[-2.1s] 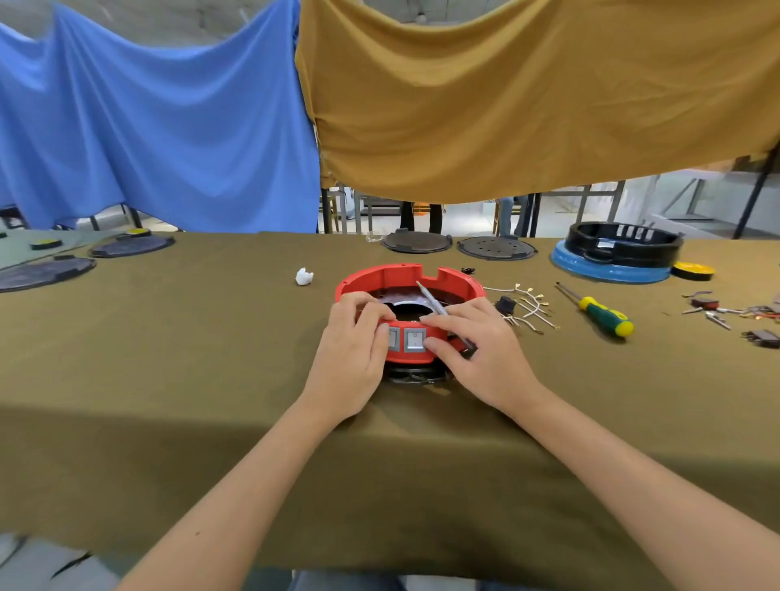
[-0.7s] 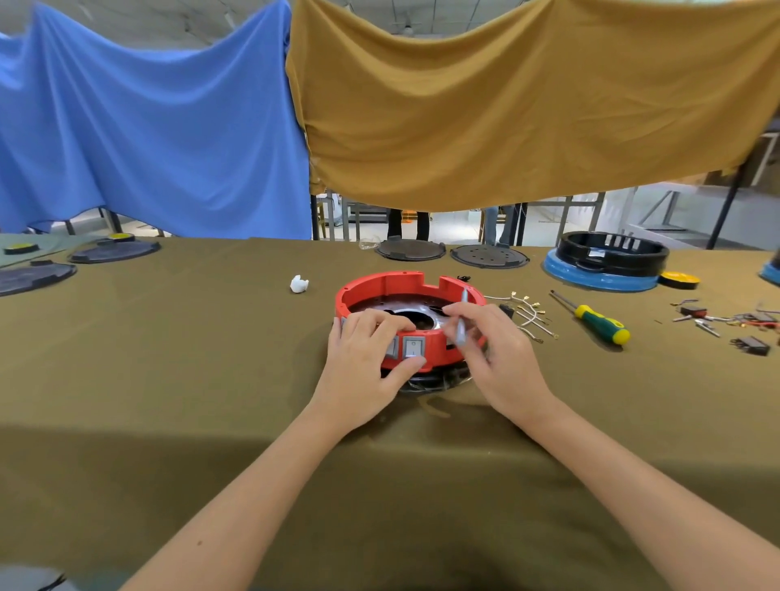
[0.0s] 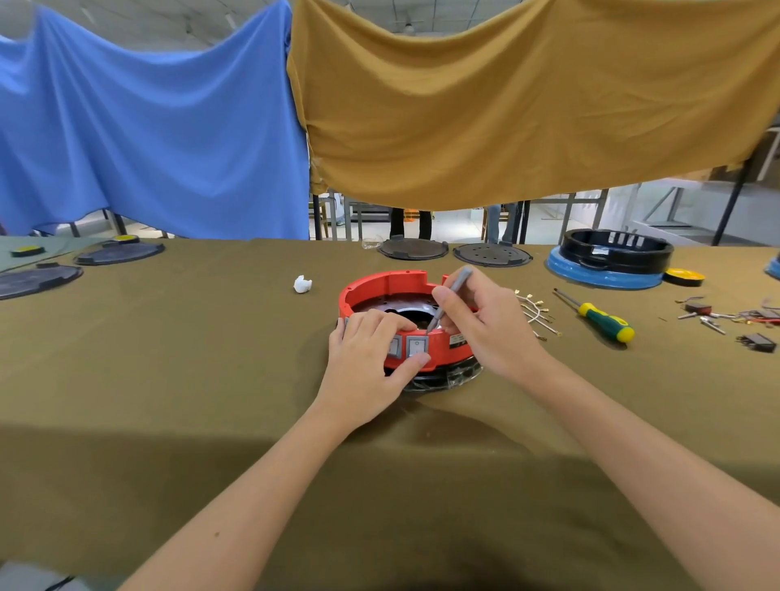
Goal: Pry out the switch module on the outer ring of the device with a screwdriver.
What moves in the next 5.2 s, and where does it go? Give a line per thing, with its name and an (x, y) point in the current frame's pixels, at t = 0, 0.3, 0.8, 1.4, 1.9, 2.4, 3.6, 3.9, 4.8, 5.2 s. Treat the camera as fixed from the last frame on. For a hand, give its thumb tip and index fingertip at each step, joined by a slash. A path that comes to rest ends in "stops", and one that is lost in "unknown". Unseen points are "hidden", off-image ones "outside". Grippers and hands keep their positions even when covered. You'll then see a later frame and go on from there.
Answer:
slim gray pry screwdriver: (448, 299) (429, 292) (427, 296) (423, 298) (433, 299) (419, 289) (394, 306) (410, 289) (432, 306) (434, 303)
right hand: (437, 288)/(441, 300) (413, 286)/(420, 296) (410, 291)/(418, 301) (405, 289)/(414, 301) (419, 290)/(424, 303) (407, 278)/(410, 291) (376, 294)/(397, 311) (396, 276)/(408, 296) (421, 300)/(425, 313) (422, 289)/(426, 309)

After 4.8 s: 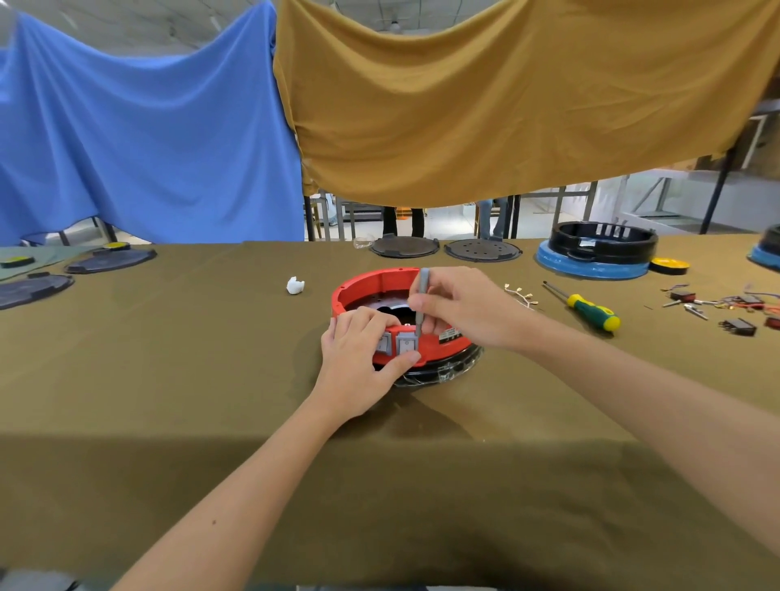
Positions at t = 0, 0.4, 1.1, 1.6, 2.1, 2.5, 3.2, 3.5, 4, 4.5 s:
slim gray pry screwdriver: (420, 302) (422, 299) (389, 299) (383, 302) (386, 309) (414, 282) (435, 303) (423, 298) (427, 307) (418, 285)
right hand: (410, 296)/(414, 309) (411, 286)/(415, 305) (371, 287)/(388, 303) (363, 287)/(384, 305) (368, 298)/(394, 320) (400, 268)/(407, 287) (427, 297)/(427, 307) (411, 289)/(417, 307) (418, 300)/(418, 312) (411, 273)/(410, 288)

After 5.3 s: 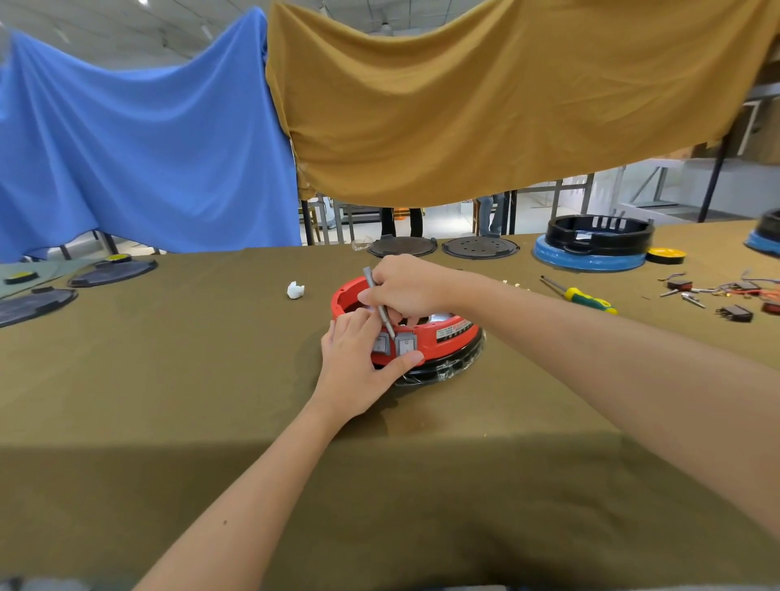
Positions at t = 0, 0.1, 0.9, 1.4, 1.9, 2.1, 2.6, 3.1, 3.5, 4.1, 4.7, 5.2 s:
red and black round device housing: (407, 327) (407, 328) (406, 325) (404, 323) (401, 323) (400, 323) (402, 324) (403, 323) (403, 316) (378, 317) stops
slim gray pry screwdriver: (379, 302) (379, 302) (394, 296) (435, 315) (439, 321) (436, 319) (437, 319) (451, 307) (453, 309) (461, 311) (509, 302) (540, 287)
gray square switch module: (406, 344) (406, 344) (406, 344) (406, 344) (406, 344) (406, 344) (406, 344) (406, 344) (418, 334) (425, 327) (485, 312) (502, 324)
left hand: (418, 347)/(398, 319) (417, 345)/(397, 318) (419, 348)/(394, 326) (418, 351)/(398, 325) (414, 352)/(392, 332) (414, 353)/(392, 335) (417, 359)/(400, 332) (422, 354)/(399, 330) (403, 352)/(398, 321) (393, 340)/(387, 317) (395, 337)/(388, 320) (391, 336)/(381, 319)
right hand: (362, 289)/(383, 311) (360, 290)/(382, 310) (380, 282)/(391, 305) (426, 309)/(425, 319) (434, 313)/(429, 324) (431, 303)/(425, 326) (435, 304)/(426, 325) (429, 304)/(429, 312) (424, 332)/(435, 314) (426, 326)/(442, 315) (482, 306)/(496, 295) (533, 286)/(532, 285)

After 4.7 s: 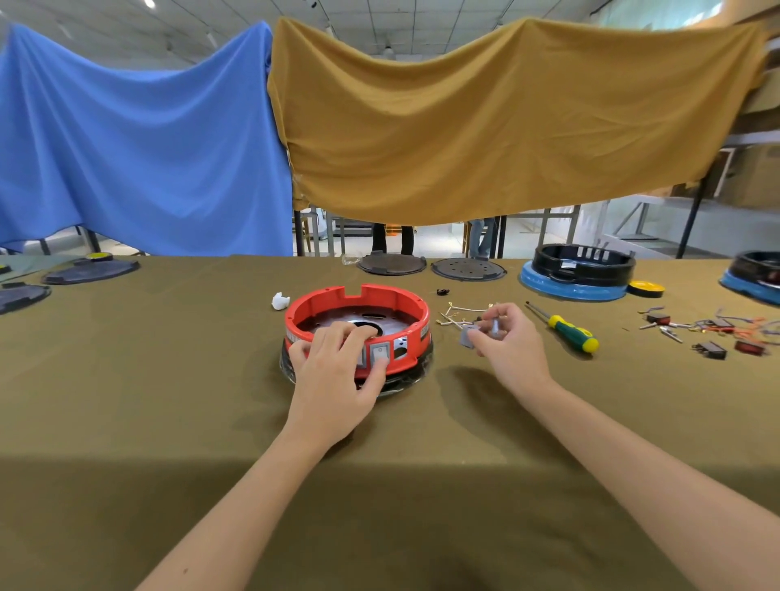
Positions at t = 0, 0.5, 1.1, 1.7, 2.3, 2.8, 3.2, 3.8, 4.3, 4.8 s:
red and black round device housing: (358, 336) (360, 338) (379, 342) stops
slim gray pry screwdriver: (494, 327) (524, 314) (499, 321) (419, 318) (405, 309) (397, 305) (408, 317) (404, 310) (394, 331) (396, 317)
gray square switch module: (469, 336) (484, 348) stops
right hand: (467, 330)/(481, 319) (517, 312)/(517, 311) (496, 312)/(492, 314) (414, 305)/(410, 318) (393, 299)/(398, 315) (378, 310)/(395, 317) (396, 318)/(399, 321) (391, 315)/(395, 322) (379, 319)/(393, 326) (379, 301)/(394, 309)

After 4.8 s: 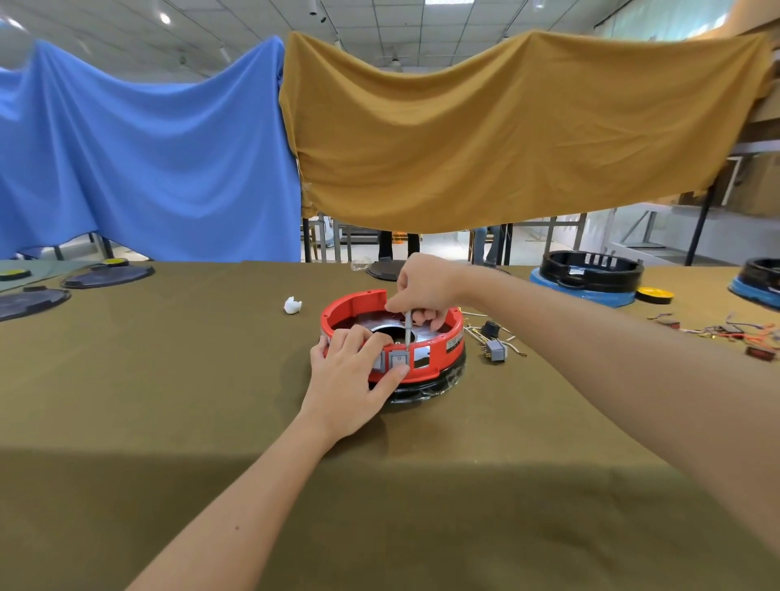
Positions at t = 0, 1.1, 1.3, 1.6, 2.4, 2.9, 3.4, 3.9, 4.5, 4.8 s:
slim gray pry screwdriver: (408, 319) (419, 313) (422, 313) (421, 312) (413, 317) (424, 300) (423, 295) (422, 296) (393, 313) (373, 307)
right hand: (392, 304)/(407, 311) (411, 277)/(412, 316) (416, 274)/(414, 314) (414, 275)/(413, 316) (405, 282)/(408, 312) (414, 277)/(409, 321) (414, 275)/(408, 319) (412, 279)/(413, 314) (373, 287)/(388, 324) (356, 288)/(376, 322)

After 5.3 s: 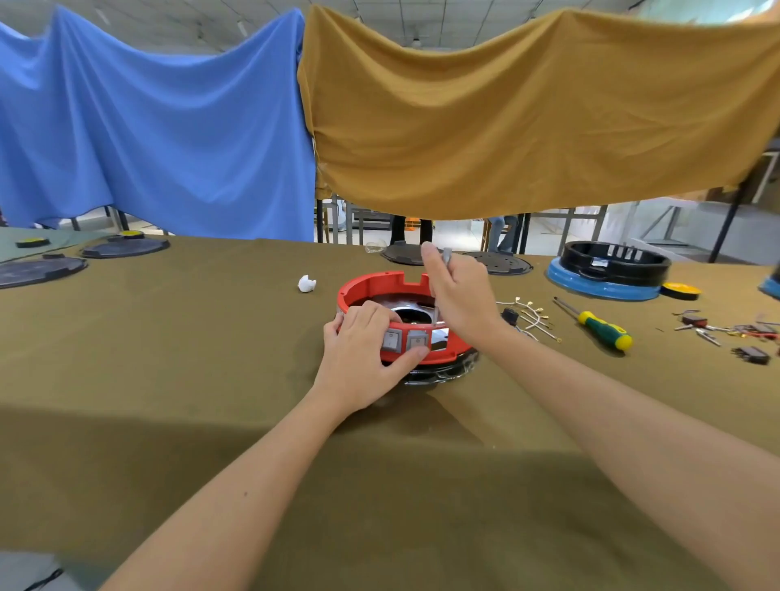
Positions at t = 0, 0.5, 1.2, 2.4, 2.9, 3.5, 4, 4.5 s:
red and black round device housing: (408, 327) (407, 327) (407, 326) (411, 324) (384, 322) stops
slim gray pry screwdriver: (444, 268) (444, 276) (415, 288) (484, 320) (473, 327) (439, 339) (444, 345) (433, 338)
left hand: (422, 344)/(399, 324) (422, 343)/(398, 324) (421, 342)/(400, 325) (410, 339)/(410, 322) (411, 329)/(408, 316) (381, 329)/(386, 329) (382, 327)/(385, 333) (387, 317)/(386, 329)
right hand: (426, 243)/(434, 293) (433, 257)/(430, 302) (397, 252)/(411, 301) (481, 295)/(475, 317) (459, 314)/(461, 323) (440, 335)/(439, 336) (438, 341)/(436, 341) (434, 334)/(434, 336)

